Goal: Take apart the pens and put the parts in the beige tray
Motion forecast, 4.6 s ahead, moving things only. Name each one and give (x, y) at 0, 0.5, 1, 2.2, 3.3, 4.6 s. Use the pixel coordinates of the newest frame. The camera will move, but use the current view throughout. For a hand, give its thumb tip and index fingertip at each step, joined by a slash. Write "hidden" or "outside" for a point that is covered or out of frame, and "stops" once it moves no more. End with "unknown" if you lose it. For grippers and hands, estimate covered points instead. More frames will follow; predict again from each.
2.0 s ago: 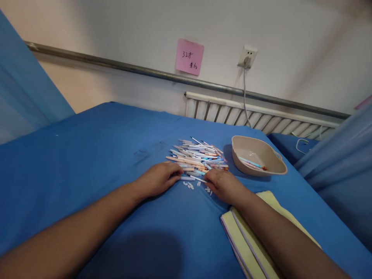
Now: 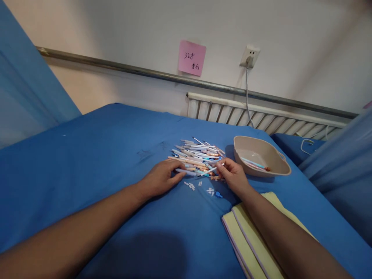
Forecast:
pale blue pen barrel: (185, 172) (185, 171) (176, 161) (180, 167) stops
thin white ink refill: (210, 170) (214, 168) (218, 165) (218, 166) (216, 169) (216, 169)
left hand: (185, 174)/(186, 173) (186, 173)/(187, 172) (177, 163)/(175, 161) (178, 171)/(181, 168) (179, 172)/(182, 169) (180, 172)/(183, 170)

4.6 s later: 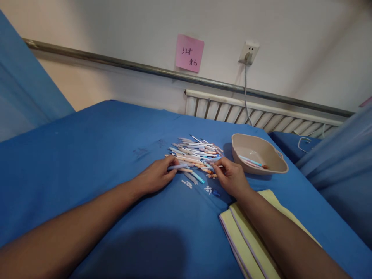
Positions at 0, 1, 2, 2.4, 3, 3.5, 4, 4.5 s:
thin white ink refill: (214, 167) (209, 170) (211, 168) (209, 169) (203, 170) stops
right hand: (215, 167)/(214, 169) (209, 170)/(208, 170) (213, 169)/(211, 169) (212, 169)/(209, 171) (207, 171)/(204, 171) (203, 170)/(200, 171) (203, 170)/(200, 172) (202, 171)/(202, 174)

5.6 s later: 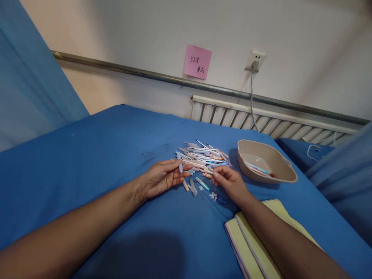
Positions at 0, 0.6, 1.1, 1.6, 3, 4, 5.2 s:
pale blue pen barrel: (180, 165) (171, 166) (171, 160) (178, 165) (192, 181) (199, 191) (188, 177)
thin white ink refill: (212, 176) (212, 175) (212, 176) (211, 174) (210, 181) (215, 184) (197, 165)
left hand: (183, 164)/(185, 164) (174, 173)/(173, 173) (179, 163)/(176, 164) (185, 167)/(181, 166) (196, 184)/(194, 182) (202, 196)/(202, 199) (193, 178)/(193, 178)
right hand: (214, 174)/(213, 177) (215, 173)/(214, 176) (215, 172)/(214, 176) (213, 174)/(213, 177) (209, 180)/(204, 177) (256, 164)/(222, 162) (222, 185)/(218, 183)

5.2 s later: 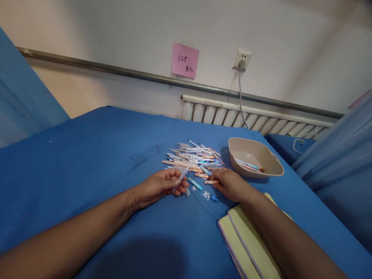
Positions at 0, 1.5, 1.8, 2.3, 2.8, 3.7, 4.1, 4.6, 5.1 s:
pale blue pen barrel: (180, 181) (179, 180) (179, 180) (186, 179) (178, 181) (187, 182) (187, 183) (186, 188) (189, 193)
thin white ink refill: (188, 167) (190, 161) (190, 162) (200, 169) (193, 179) hidden hidden hidden hidden
peach upper pen barrel: (212, 182) (207, 181) (207, 182) (214, 164) (203, 177) (205, 181) (205, 182) (205, 184) (203, 186)
left hand: (184, 181)/(185, 181) (182, 179)/(184, 179) (182, 179)/(184, 180) (186, 184)/(187, 185) (186, 185)/(190, 183) (187, 178)/(185, 189) (189, 184)/(185, 186) (190, 194)/(190, 190) (191, 199)/(192, 197)
right hand: (214, 185)/(211, 183) (211, 184)/(209, 182) (212, 185)/(210, 185) (220, 163)/(218, 168) (210, 175)/(206, 179) (203, 184)/(200, 182) (202, 186)/(198, 183) (201, 189)/(199, 180) (198, 193)/(197, 186)

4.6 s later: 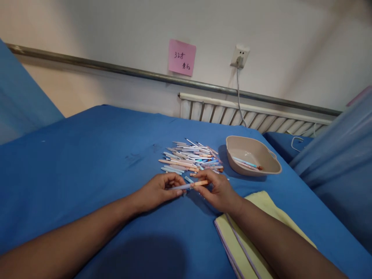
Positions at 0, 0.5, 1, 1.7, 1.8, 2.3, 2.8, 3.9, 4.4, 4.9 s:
pale blue pen barrel: (181, 188) (184, 192) (186, 188) (189, 191) (188, 192) (189, 192) (188, 194) (181, 185) (185, 190) (185, 190)
peach upper pen barrel: (201, 183) (199, 186) (207, 173) (207, 173) (206, 173) (205, 177) (199, 183) (192, 174) (197, 181) (197, 180)
left hand: (186, 193)/(186, 190) (186, 198)/(188, 197) (184, 181)/(189, 195) (186, 187)/(188, 199) (187, 190)/(188, 199) (189, 196)/(187, 196) (191, 200)/(190, 201) (186, 189)/(186, 186) (191, 194)/(190, 192) (190, 194)/(190, 192)
right hand: (196, 188)/(195, 179) (194, 192)/(193, 186) (201, 179)/(200, 178) (202, 177)/(202, 180) (201, 179)/(201, 181) (199, 187)/(198, 184) (196, 196)/(196, 191) (210, 176)/(205, 171) (206, 175)/(208, 171) (209, 173)/(208, 168)

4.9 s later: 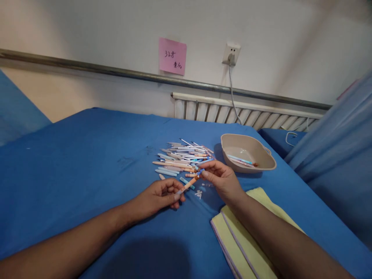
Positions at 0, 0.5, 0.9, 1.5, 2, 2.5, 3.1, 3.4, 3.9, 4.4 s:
pale blue pen barrel: (178, 193) (179, 193) (178, 192) (178, 193) (178, 193) (179, 192) (180, 194) (180, 192) (177, 185) (177, 186)
peach upper pen barrel: (191, 182) (191, 182) (191, 181) (190, 183) (191, 183) (190, 182) (192, 184) (193, 182) (185, 176) (187, 179)
left hand: (184, 197)/(184, 194) (183, 196)/(184, 193) (183, 196)/(184, 194) (182, 196)/(183, 195) (183, 197)/(185, 196) (184, 195)/(184, 194) (185, 197)/(186, 195) (185, 196)/(185, 194) (181, 185)/(179, 190) (183, 187)/(182, 189)
right hand: (203, 174)/(202, 168) (204, 174)/(203, 168) (203, 176)/(201, 170) (199, 180)/(197, 175) (198, 184)/(198, 166) (204, 176)/(200, 172) (207, 174)/(211, 189) (216, 165)/(212, 184) (198, 184)/(193, 180) (204, 173)/(199, 171)

